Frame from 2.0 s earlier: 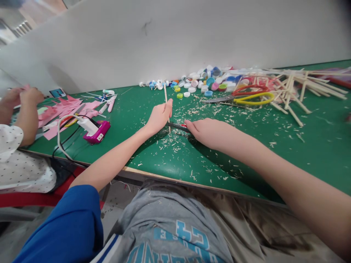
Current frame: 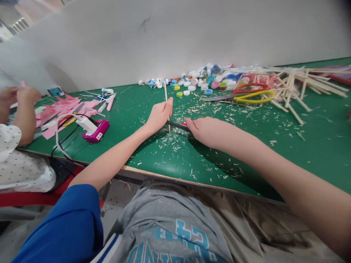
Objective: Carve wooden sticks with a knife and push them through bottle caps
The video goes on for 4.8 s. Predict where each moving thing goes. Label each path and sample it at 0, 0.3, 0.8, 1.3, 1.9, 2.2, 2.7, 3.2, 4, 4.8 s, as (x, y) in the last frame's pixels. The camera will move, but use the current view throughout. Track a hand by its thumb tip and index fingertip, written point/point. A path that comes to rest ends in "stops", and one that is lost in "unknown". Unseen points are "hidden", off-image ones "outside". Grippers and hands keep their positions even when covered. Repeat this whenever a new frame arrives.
right hand: (185, 121)/(192, 132) (186, 122)/(192, 132) (187, 121)/(194, 132) (185, 122)/(192, 132) (190, 129)/(191, 131) (189, 121)/(193, 129) (189, 121)/(195, 129) (187, 125)/(195, 133) (189, 117)/(195, 127) (194, 123)/(193, 122)

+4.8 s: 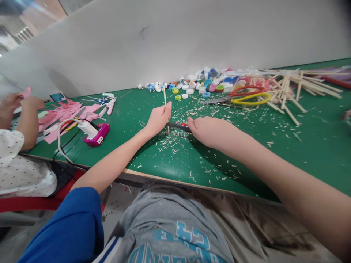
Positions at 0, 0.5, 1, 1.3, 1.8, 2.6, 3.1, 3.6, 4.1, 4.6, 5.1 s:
red and black utility knife: (185, 127) (185, 128) (183, 127) (179, 127) (179, 127) (181, 127) (181, 127) (181, 134) (180, 128) (180, 134) (183, 129)
left hand: (172, 102)/(168, 119) (172, 101)/(168, 119) (171, 101)/(167, 119) (170, 101)/(166, 119) (175, 101)/(169, 120) (177, 108)/(170, 119) (177, 112)/(168, 119) (179, 112)/(168, 119) (177, 110)/(167, 120) stops
right hand: (192, 126)/(191, 124) (193, 127)/(190, 123) (196, 129)/(187, 120) (187, 124)/(185, 124) (191, 128)/(184, 123) (194, 128)/(184, 122) (194, 130)/(184, 125) (190, 132)/(187, 132) (193, 129)/(186, 125) (192, 133)/(188, 134) (193, 127)/(191, 127)

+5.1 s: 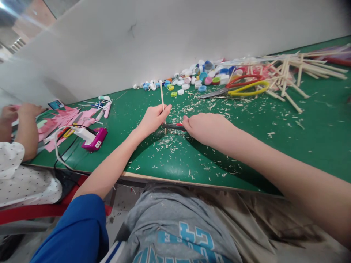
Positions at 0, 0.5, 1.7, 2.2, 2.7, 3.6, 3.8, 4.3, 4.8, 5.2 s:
right hand: (190, 124)/(189, 124) (196, 131)/(188, 128) (190, 131)/(190, 132) (191, 126)/(187, 124) (189, 126)/(188, 125) (191, 127)/(188, 124) (192, 127)/(186, 121) (194, 132)/(188, 130) unknown

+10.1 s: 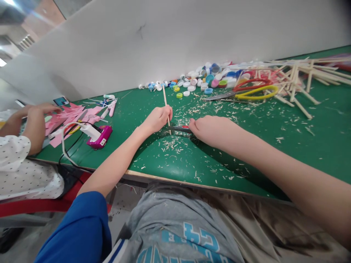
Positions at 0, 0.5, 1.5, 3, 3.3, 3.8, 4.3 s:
right hand: (196, 127)/(193, 125) (199, 133)/(195, 133) (200, 132)/(192, 128) (199, 133)/(194, 132) (199, 127)/(194, 123) (199, 132)/(196, 131) (199, 127)/(194, 123)

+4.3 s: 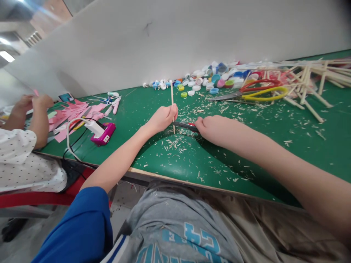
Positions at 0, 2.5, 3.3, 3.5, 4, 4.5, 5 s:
red and black utility knife: (192, 127) (192, 134) (191, 133) (190, 130) (191, 131) (190, 132) (192, 134)
right hand: (203, 128)/(198, 124) (199, 128)/(200, 131) (201, 130)/(199, 129) (205, 130)/(197, 124) (203, 129)/(197, 126) (204, 133)/(199, 132) (201, 134)/(202, 137)

